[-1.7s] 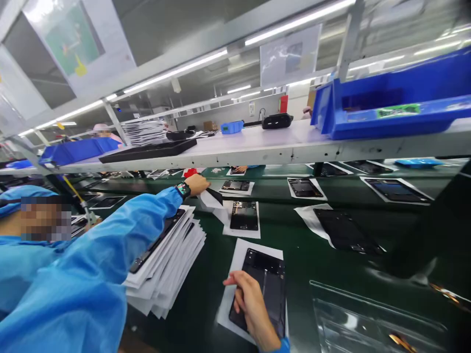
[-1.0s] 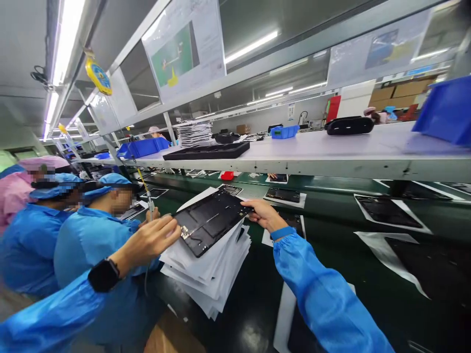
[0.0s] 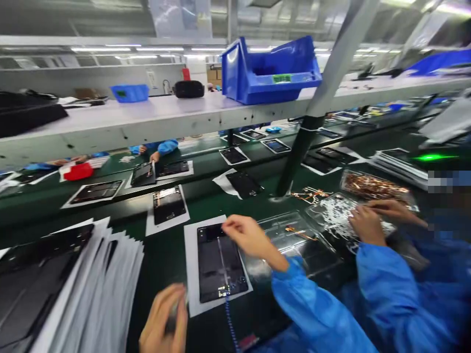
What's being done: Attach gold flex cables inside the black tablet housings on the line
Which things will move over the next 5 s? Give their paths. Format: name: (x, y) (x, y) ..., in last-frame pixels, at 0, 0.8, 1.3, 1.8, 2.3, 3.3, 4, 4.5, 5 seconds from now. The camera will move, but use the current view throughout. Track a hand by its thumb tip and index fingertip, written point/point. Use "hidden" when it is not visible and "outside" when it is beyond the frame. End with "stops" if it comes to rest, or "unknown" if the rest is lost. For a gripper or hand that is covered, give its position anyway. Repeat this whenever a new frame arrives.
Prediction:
gold flex cable: (300, 232) (242, 242) (207, 249) (195, 248) (196, 249) (198, 249) stops
left hand: (185, 291)/(185, 279) (197, 317)/(193, 299) (216, 251)/(215, 247) (194, 264)/(197, 261) (198, 260)/(201, 256) (201, 264)/(205, 258) (206, 266)/(208, 261) (209, 266)/(208, 260) (208, 280)/(208, 267)

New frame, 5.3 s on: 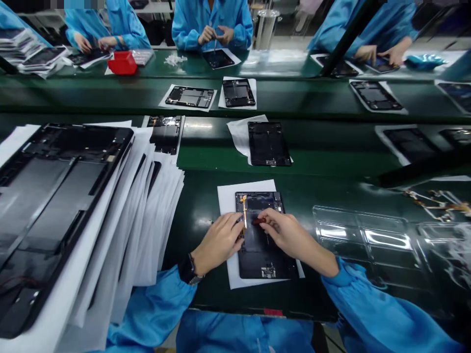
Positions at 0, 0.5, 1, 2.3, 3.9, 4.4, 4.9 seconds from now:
black tablet housing with white sheet: (268, 143) (268, 143) (268, 143) (268, 143) (238, 135) (230, 131) (285, 217)
gold flex cable: (244, 211) (247, 210) (251, 210) (250, 205) (235, 131) stops
gold flex cable: hidden hidden hidden (370, 243) hidden hidden (429, 294)
left hand: (241, 238)/(246, 226) (239, 239)/(242, 218) (240, 237)/(241, 215) (239, 244)/(239, 216) (233, 164)/(231, 157) (248, 151)/(240, 146) (307, 249)/(295, 242)
right hand: (262, 224)/(260, 223) (248, 232)/(248, 234) (245, 230)/(244, 232) (244, 233)/(241, 236) unknown

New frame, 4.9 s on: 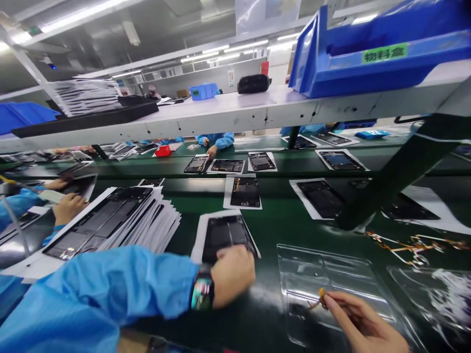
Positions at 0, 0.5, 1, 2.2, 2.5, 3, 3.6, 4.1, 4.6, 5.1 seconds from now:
black tablet housing with white sheet: (228, 241) (237, 293) (234, 272) (231, 266) stops
gold flex cable: (317, 301) (305, 329) (223, 301) (209, 238) (210, 239) (213, 239) (216, 239) (216, 239) (214, 242) (213, 243)
left hand: (239, 263)/(240, 264) (229, 252)/(226, 251) (224, 229)/(223, 230) (210, 251)/(215, 247) (212, 256)/(217, 252) (213, 258)/(219, 255) (216, 261)/(221, 258) (220, 268)/(221, 258) (211, 271)/(218, 257) (210, 262)/(214, 262)
right hand: (326, 303)/(330, 295) (323, 326)/(328, 323) (244, 286)/(249, 294) (217, 236)/(218, 231) (217, 238)/(219, 228) (218, 237)/(222, 227) (219, 237)/(223, 227) (220, 234)/(225, 225) (234, 259)/(236, 264) (217, 271)/(217, 266)

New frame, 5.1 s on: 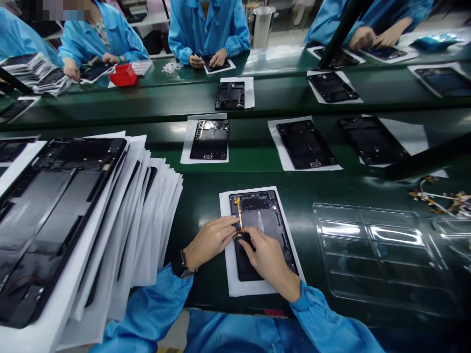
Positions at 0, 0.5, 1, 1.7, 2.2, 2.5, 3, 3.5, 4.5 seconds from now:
left hand: (235, 234)/(239, 231) (235, 231)/(241, 229) (238, 225)/(240, 228) (237, 222)/(239, 224) (240, 220)/(242, 223) (240, 217)/(241, 222) (242, 221)/(243, 225) (241, 230)/(245, 224) (232, 241)/(236, 223)
right hand: (244, 240)/(242, 234) (241, 233)/(241, 229) (242, 236)/(238, 236) (241, 230)/(236, 228) (256, 233)/(251, 235) (244, 230)/(242, 232) (309, 231)/(306, 233) outside (246, 231)/(239, 233)

